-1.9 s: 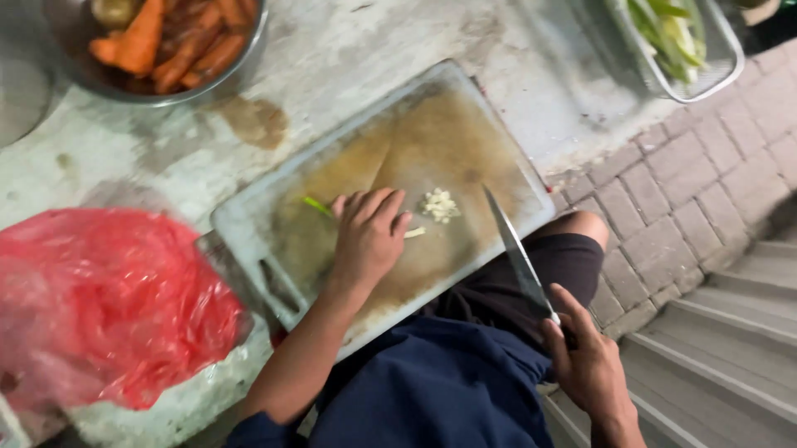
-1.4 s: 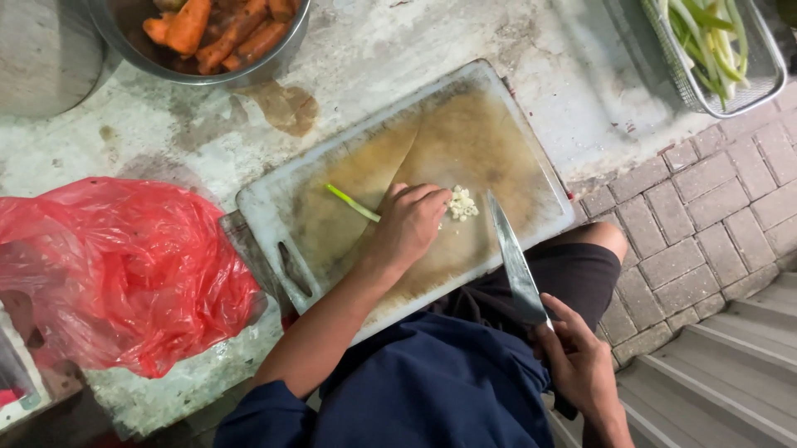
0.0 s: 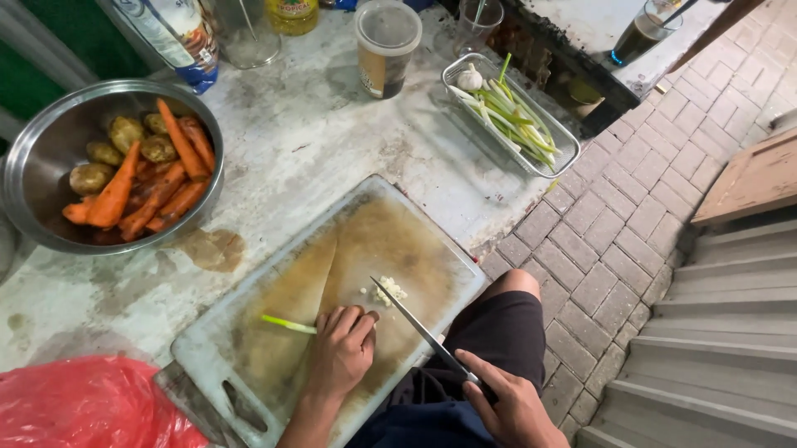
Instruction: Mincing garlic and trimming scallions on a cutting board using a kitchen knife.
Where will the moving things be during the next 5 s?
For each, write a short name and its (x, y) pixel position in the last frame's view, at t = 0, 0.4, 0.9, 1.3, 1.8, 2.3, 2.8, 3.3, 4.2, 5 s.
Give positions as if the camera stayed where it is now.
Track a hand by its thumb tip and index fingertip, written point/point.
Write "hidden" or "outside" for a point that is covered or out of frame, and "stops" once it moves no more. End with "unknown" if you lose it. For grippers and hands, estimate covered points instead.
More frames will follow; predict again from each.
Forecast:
kitchen knife with black handle: (440, 348) (432, 354) (430, 352) (429, 350) (423, 350) (410, 346) (411, 350) (415, 353) (414, 354) (424, 363)
right hand: (467, 386)/(460, 352) (461, 392)/(451, 365) (460, 388)/(449, 360) (459, 386)/(449, 358) (454, 386)/(444, 360) (449, 389)/(436, 359) (448, 390)/(434, 360) (451, 394)/(438, 363) (454, 399)/(440, 369) (470, 408)/(452, 379)

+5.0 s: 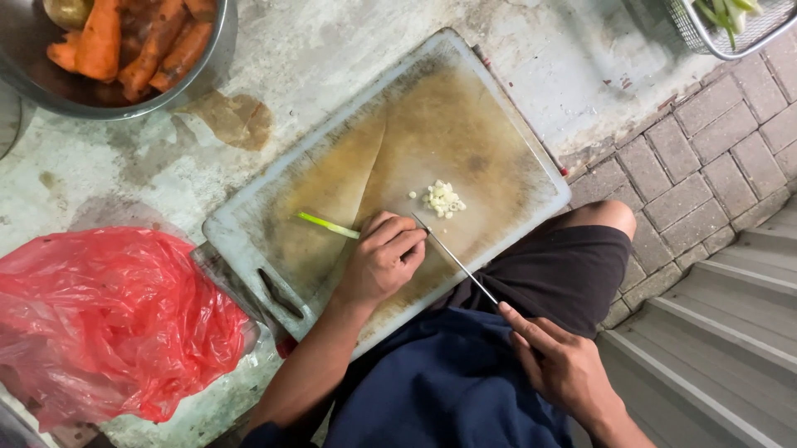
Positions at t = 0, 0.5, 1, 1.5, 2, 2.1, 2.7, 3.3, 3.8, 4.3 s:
kitchen knife with black handle: (474, 281) (484, 286) (498, 287) (490, 289) (483, 278) (501, 278) (488, 286) (488, 280) (485, 277) (493, 281)
right hand: (518, 336)/(504, 306) (528, 342)/(515, 308) (540, 345)/(531, 314) (532, 346)/(520, 315) (529, 329)/(514, 302) (539, 328)/(526, 300) (529, 336)/(517, 309) (526, 332)/(514, 300) (528, 328)/(513, 299) (538, 332)/(524, 303)

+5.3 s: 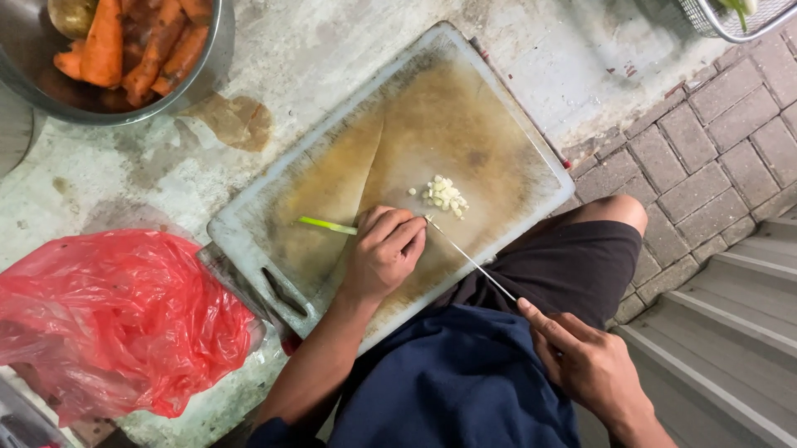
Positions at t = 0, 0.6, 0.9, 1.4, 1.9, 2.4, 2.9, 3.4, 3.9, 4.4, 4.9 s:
kitchen knife with black handle: (492, 280) (492, 277) (485, 273) (481, 267) (492, 272) (490, 274) (492, 274) (493, 275) (497, 262) (498, 273) (488, 262)
right hand: (539, 328)/(523, 302) (536, 324)/(520, 295) (528, 319)/(513, 291) (528, 315)/(512, 286) (532, 318)/(518, 290) (532, 318)/(518, 291) (536, 323)/(521, 294) (541, 324)/(523, 295) (534, 310)/(522, 281) (544, 320)/(526, 291) (531, 307)/(516, 277)

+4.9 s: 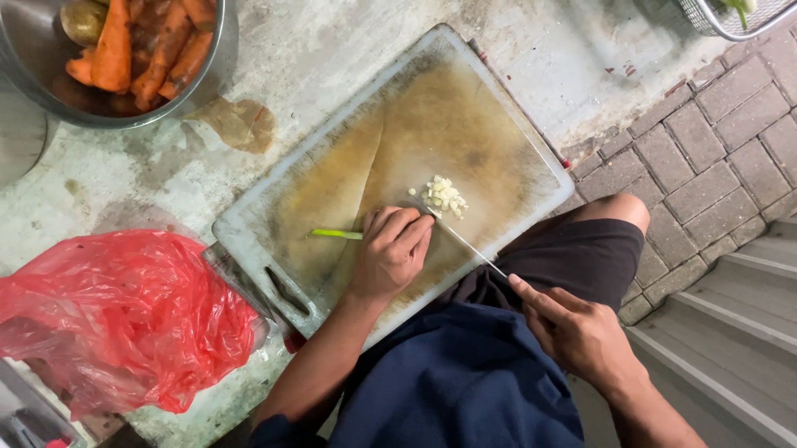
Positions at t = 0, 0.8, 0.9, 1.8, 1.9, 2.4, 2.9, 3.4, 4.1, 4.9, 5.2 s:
kitchen knife with black handle: (487, 261) (494, 265) (487, 261) (468, 249) (462, 244) (487, 266) (503, 272) (515, 258) (582, 275) (536, 265) (534, 262)
left hand: (424, 220)/(430, 222) (416, 221)/(423, 228) (417, 220)/(418, 237) (418, 222)/(426, 225) (417, 222)/(426, 225) (418, 219)/(424, 227) (417, 220)/(423, 224) (477, 274)/(487, 228) (468, 253)/(469, 191) (425, 192)/(429, 189) (412, 192)/(417, 189)
right hand: (529, 306)/(514, 277) (537, 307)/(521, 282) (532, 307)/(518, 280) (506, 291)/(486, 270) (502, 286)/(483, 262) (532, 312)/(514, 282) (549, 314)/(533, 290) (562, 297)/(530, 284) (616, 315)/(602, 310) (562, 317)/(562, 291) (558, 315)/(559, 289)

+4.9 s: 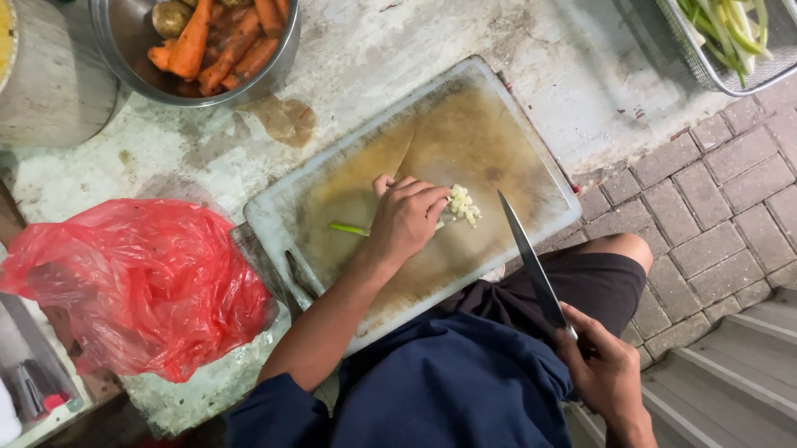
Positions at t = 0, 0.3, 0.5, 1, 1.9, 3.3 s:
kitchen knife with black handle: (540, 280) (539, 277) (528, 273) (537, 264) (462, 140) (477, 135)
left hand: (444, 200)/(448, 197) (432, 196)/(437, 194) (440, 198)/(420, 211) (425, 196)/(416, 209) (358, 287)/(333, 267) (354, 271)/(335, 256)
right hand: (562, 334)/(563, 308) (558, 331)/(561, 306) (550, 328)/(554, 302) (559, 321)/(563, 296) (506, 164)/(489, 154) (531, 348)/(509, 334)

